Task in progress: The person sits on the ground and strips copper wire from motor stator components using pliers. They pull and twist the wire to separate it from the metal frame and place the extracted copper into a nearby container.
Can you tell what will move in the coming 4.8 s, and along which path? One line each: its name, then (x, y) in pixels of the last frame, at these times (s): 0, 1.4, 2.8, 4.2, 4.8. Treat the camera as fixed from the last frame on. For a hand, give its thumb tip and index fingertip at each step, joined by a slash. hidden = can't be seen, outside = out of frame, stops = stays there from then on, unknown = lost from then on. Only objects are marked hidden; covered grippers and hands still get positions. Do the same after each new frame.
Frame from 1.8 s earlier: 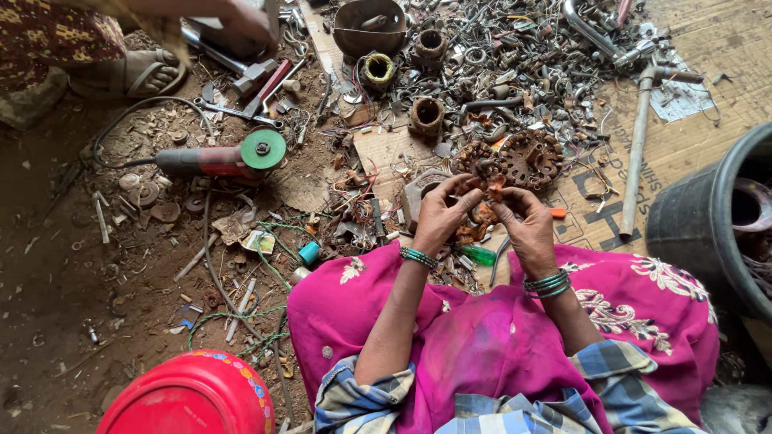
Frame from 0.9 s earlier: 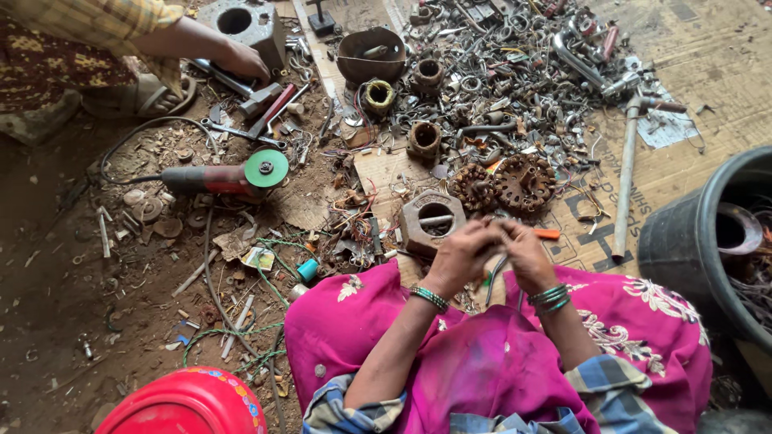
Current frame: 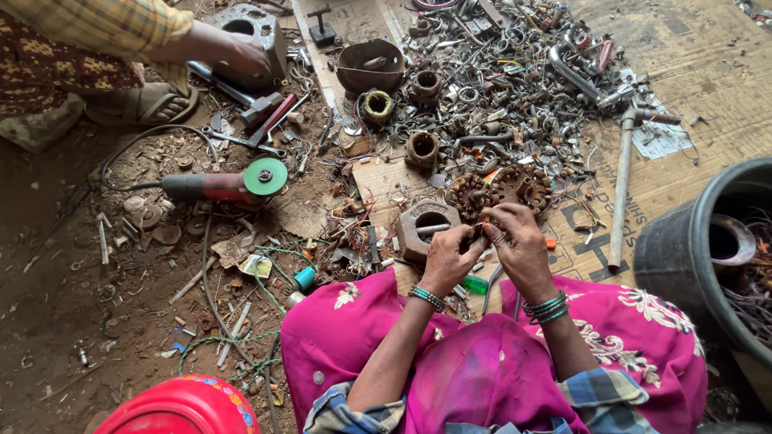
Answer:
left hand: (486, 240)/(476, 238) (450, 217)/(460, 222) (485, 255)/(480, 238) (479, 265)/(473, 253) (473, 236)/(455, 230)
right hand: (485, 229)/(485, 212) (479, 235)/(481, 219) (500, 236)/(493, 222) (505, 246)/(497, 229) (472, 250)/(494, 217)

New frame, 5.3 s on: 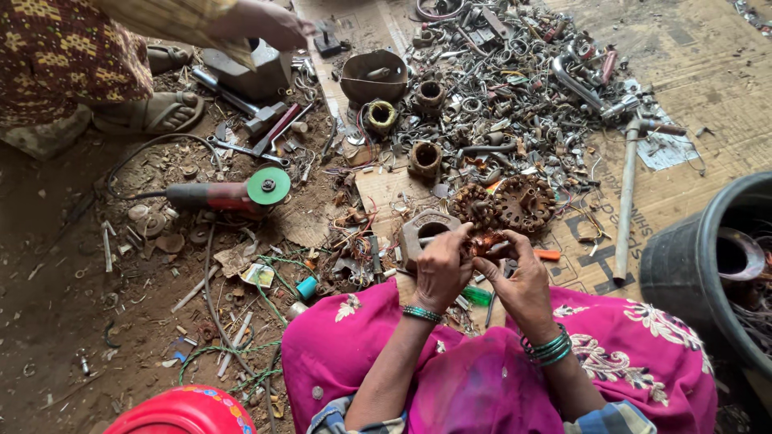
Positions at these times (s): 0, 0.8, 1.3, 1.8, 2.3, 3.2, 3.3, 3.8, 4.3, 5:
small stator with copper windings: (485, 245) (497, 254) (457, 262) (497, 258) (478, 267) (486, 257) (487, 251) (481, 245) (478, 244) (474, 245)
left hand: (472, 250)/(465, 221) (487, 255)/(494, 244) (444, 232)/(450, 237) (490, 266)/(491, 243) (472, 241)/(469, 246) (474, 244)/(478, 240) (485, 254)/(483, 240) (478, 247)/(475, 244) (471, 240)/(473, 236) (467, 242)/(470, 234)
right hand: (474, 264)/(497, 234) (497, 262)/(505, 235) (457, 277)/(467, 259) (513, 246)/(507, 236) (487, 260)/(493, 256) (486, 259)/(497, 244) (489, 251)/(498, 238) (489, 242)/(490, 234) (488, 241)/(487, 232) (481, 240)/(484, 227)

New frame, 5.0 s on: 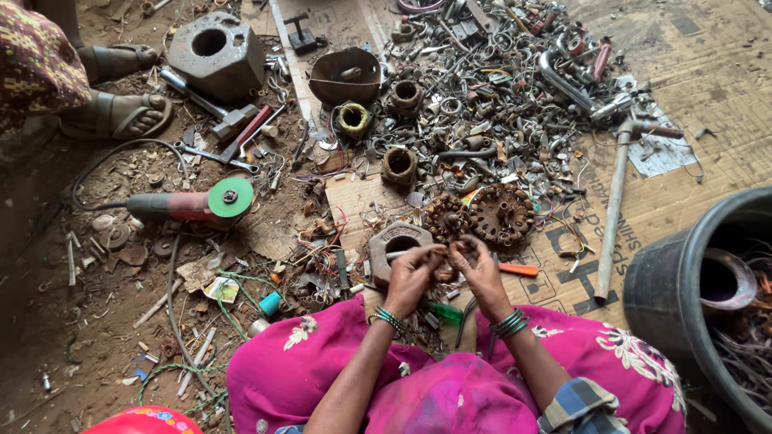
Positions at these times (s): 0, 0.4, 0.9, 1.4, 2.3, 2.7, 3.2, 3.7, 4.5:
small stator with copper windings: (448, 259) (440, 265) (446, 273) (450, 269) (433, 279) (436, 289) (444, 272) (444, 283) (440, 283)
left hand: (439, 257)/(442, 248) (440, 257)/(429, 255) (446, 265)/(447, 256) (443, 262)/(446, 254) (428, 255)/(431, 269) (432, 267)/(432, 286) (445, 270)/(441, 260) (436, 279)/(437, 273) (434, 278)/(438, 266)
right hand: (455, 254)/(461, 237) (436, 281)/(444, 249) (456, 259)/(451, 254) (455, 259)/(451, 254) (435, 272)/(438, 266) (445, 288)/(441, 282) (448, 263)/(453, 252) (439, 291)/(442, 264) (438, 280)/(449, 261)

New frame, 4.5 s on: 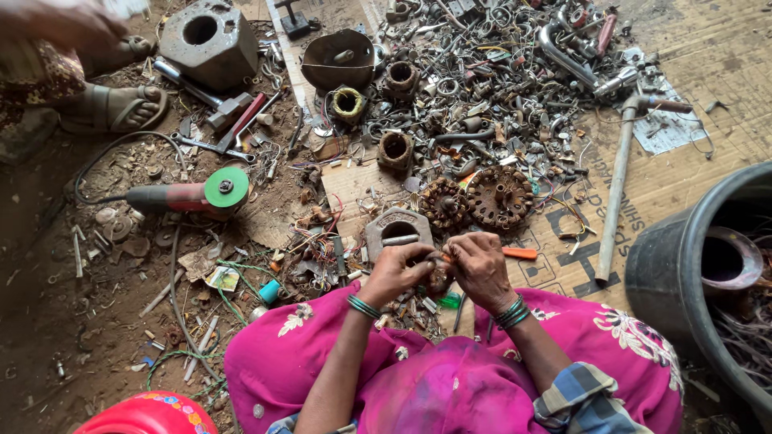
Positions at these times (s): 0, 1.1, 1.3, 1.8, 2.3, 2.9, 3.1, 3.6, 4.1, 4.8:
small stator with copper windings: (439, 270) (434, 267) (433, 280) (442, 270) (441, 268) (432, 274) (423, 284) (428, 276) (428, 291) (416, 296)
left hand: (433, 265)/(437, 253) (431, 268)/(433, 266) (430, 276)/(434, 275) (430, 275)/(430, 265) (420, 270)/(421, 260) (409, 271)/(417, 258) (420, 273)/(423, 264) (413, 265)/(424, 269) (418, 277)/(421, 275) (397, 267)/(402, 273)
right hand: (436, 267)/(447, 248) (434, 266)/(437, 247) (436, 274)/(439, 257) (437, 267)/(441, 262) (454, 266)/(451, 239) (447, 273)/(437, 257) (436, 289)/(432, 270) (451, 266)/(434, 281) (430, 298)/(431, 283) (426, 308)/(431, 296)

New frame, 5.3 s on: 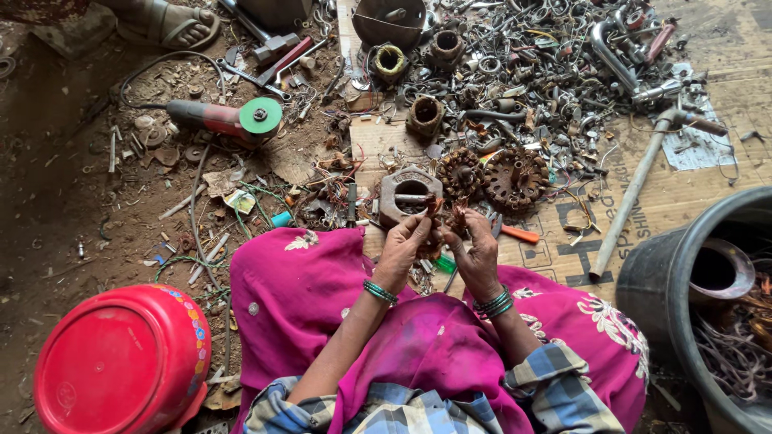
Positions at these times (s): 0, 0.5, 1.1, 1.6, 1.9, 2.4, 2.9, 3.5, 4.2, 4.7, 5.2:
small stator with copper windings: (442, 225) (442, 230) (452, 222) (445, 219) (447, 222) (438, 228) (439, 230) (439, 230) (441, 246) (436, 252) (442, 234)
left hand: (424, 220)/(436, 226) (429, 221)/(441, 226) (433, 226)/(446, 225) (424, 219)/(436, 220) (429, 224)/(441, 223) (431, 228)/(419, 216) (434, 236)/(431, 224) (436, 231)/(431, 222) (436, 242)/(439, 233) (433, 240)/(425, 240) (440, 243)/(440, 236)
right hand: (445, 233)/(453, 220) (454, 231)/(455, 222) (474, 221)/(452, 225) (460, 229)/(448, 225) (465, 223)/(452, 221) (451, 232)/(443, 228) (441, 237)/(447, 237) (444, 231)/(448, 225) (443, 240)/(442, 239) (434, 252)/(447, 247) (446, 237)/(439, 235)

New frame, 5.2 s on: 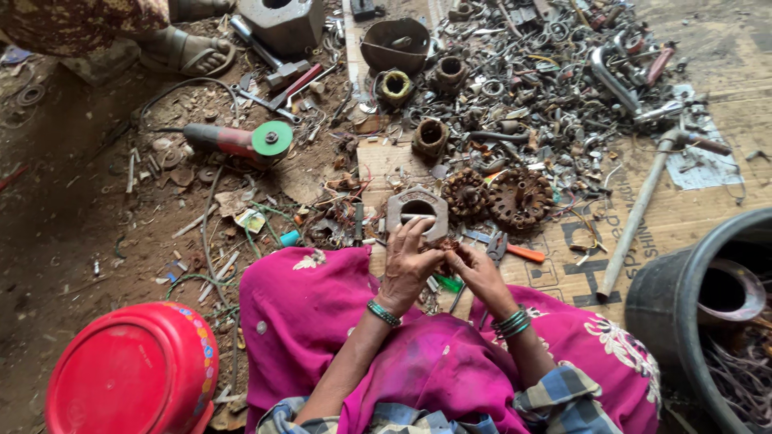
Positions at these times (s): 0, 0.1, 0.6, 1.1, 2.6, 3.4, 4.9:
small stator with copper windings: (444, 251) (451, 253) (457, 238) (450, 234) (459, 230) (442, 239) (397, 209)
orange-handled knife: (515, 250) (515, 250) (515, 250) (515, 250) (515, 250) (515, 250) (516, 267)
left hand: (442, 260)/(442, 253) (444, 260)/(445, 252) (457, 266)/(443, 239) (438, 249)/(441, 235) (427, 229)/(442, 237) (431, 235)/(437, 235) (395, 210)/(383, 203)
right hand: (448, 254)/(441, 252) (451, 253)/(445, 244) (482, 235)/(477, 225) (471, 240)/(458, 242) (485, 235)/(468, 217) (468, 242)/(456, 240) (529, 274)/(546, 278)

